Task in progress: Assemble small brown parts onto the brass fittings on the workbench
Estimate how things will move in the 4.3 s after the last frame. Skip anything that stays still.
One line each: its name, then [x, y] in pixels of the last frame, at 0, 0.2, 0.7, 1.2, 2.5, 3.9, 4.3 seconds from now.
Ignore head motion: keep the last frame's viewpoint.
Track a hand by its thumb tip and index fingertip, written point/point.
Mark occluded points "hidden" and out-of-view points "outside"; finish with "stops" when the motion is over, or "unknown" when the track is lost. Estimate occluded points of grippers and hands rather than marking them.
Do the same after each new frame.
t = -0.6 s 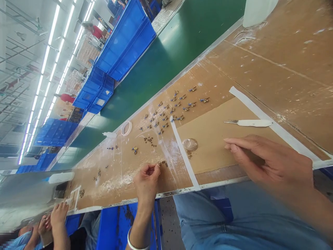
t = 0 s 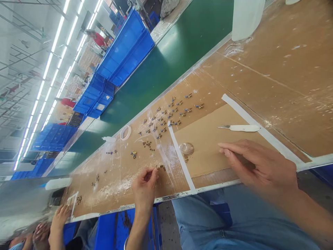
small brass and blue fitting: [157, 168] [156, 174] [184, 205] [183, 206] hidden hidden hidden
small brass and blue fitting: [133, 153] [133, 153] [133, 153] [133, 153] [129, 158] [169, 154] [165, 172]
left hand: [158, 168]/[158, 171] [155, 175]/[155, 175] [184, 205]/[182, 205] [182, 207]/[183, 210] [130, 151]/[130, 152] [170, 152]/[168, 154] [166, 174]/[163, 172]
right hand: [227, 153]/[219, 145] [230, 153]/[222, 146] [195, 209]/[189, 210] [193, 211]/[187, 211] unknown

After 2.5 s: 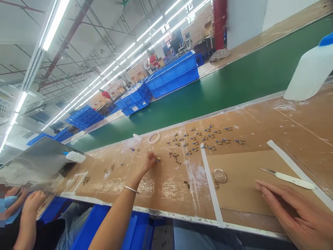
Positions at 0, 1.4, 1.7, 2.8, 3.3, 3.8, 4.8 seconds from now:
white-handled craft knife: [290, 179] [290, 179] [290, 179] [213, 234] [214, 236] [213, 238] [211, 231]
small brass and blue fitting: [155, 159] [213, 170] [202, 185] [197, 224] [197, 223] stops
left hand: [157, 153]/[156, 154] [215, 168]/[209, 170] [204, 187]/[198, 185] [198, 222]/[194, 222] stops

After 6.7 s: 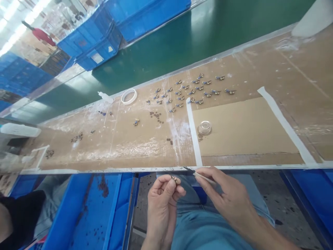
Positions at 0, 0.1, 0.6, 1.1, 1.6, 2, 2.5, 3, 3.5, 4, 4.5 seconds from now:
white-handled craft knife: [201, 176] [209, 177] [246, 131] [243, 130] [244, 131] [250, 134] [255, 134] [255, 134] [255, 134] [255, 134] [255, 115]
small brass and blue fitting: [174, 180] [179, 177] [199, 123] [207, 118] [208, 117] [168, 135] [166, 137] [168, 136] [169, 136] [167, 135] [182, 139]
left hand: [176, 179]/[173, 178] [179, 177]/[176, 176] [202, 126]/[197, 125] [205, 120]/[203, 123] [208, 120]/[204, 122] [172, 135]/[165, 135] [169, 136]/[165, 138] [171, 136]/[166, 138] [171, 135]/[167, 138] [169, 136]/[166, 137] [183, 140]/[177, 143]
right hand: [200, 177]/[197, 174] [211, 176]/[206, 170] [257, 122]/[249, 118] [264, 121]/[251, 117] [267, 120]/[253, 117] [264, 124]/[255, 119] [259, 125]/[254, 118] [260, 124]/[253, 119] [261, 124]/[255, 118] [260, 124]/[255, 119] [262, 128]/[256, 121]

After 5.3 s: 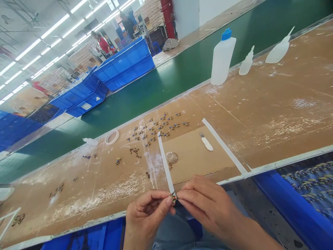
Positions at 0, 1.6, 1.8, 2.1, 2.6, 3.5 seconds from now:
small brass and blue fitting: [118, 162] [118, 162] [118, 162] [118, 163] [122, 163] [138, 167]
left hand: [175, 199]/[172, 199] [143, 178]/[147, 176] [126, 171]/[130, 168] [119, 164]/[121, 162] [123, 163]/[124, 162] [141, 169]/[137, 164]
right hand: [183, 198]/[178, 200] [203, 157]/[201, 155] [204, 158]/[203, 154] unknown

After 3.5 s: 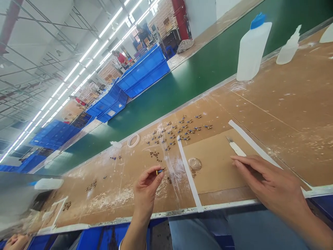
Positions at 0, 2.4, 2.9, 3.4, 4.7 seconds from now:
bunch of brass and blue fittings: [92, 185] [94, 185] [140, 183] [150, 179] [150, 179]
small brass and blue fitting: hidden hidden hidden [153, 173] [169, 166]
left hand: [163, 173]/[159, 167] [101, 176]/[100, 176] [150, 181]/[151, 170] [150, 172]/[153, 170] [168, 169]/[168, 167]

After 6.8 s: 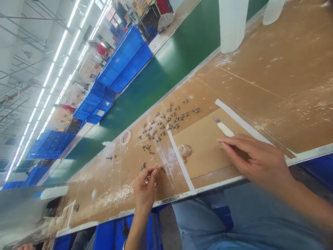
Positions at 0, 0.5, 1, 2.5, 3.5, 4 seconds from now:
small brass and blue fitting: [158, 169] [160, 169] [162, 168] [195, 201] [164, 122] [148, 115]
left hand: [156, 170]/[157, 170] [159, 170]/[160, 171] [160, 169]/[160, 171] [188, 210]/[198, 210] [163, 122]/[164, 124] [148, 117]/[149, 118]
right hand: [225, 146]/[218, 141] [225, 145]/[218, 142] [226, 145]/[218, 141] [209, 202]/[200, 199] [219, 153]/[211, 150] [220, 155]/[214, 148]

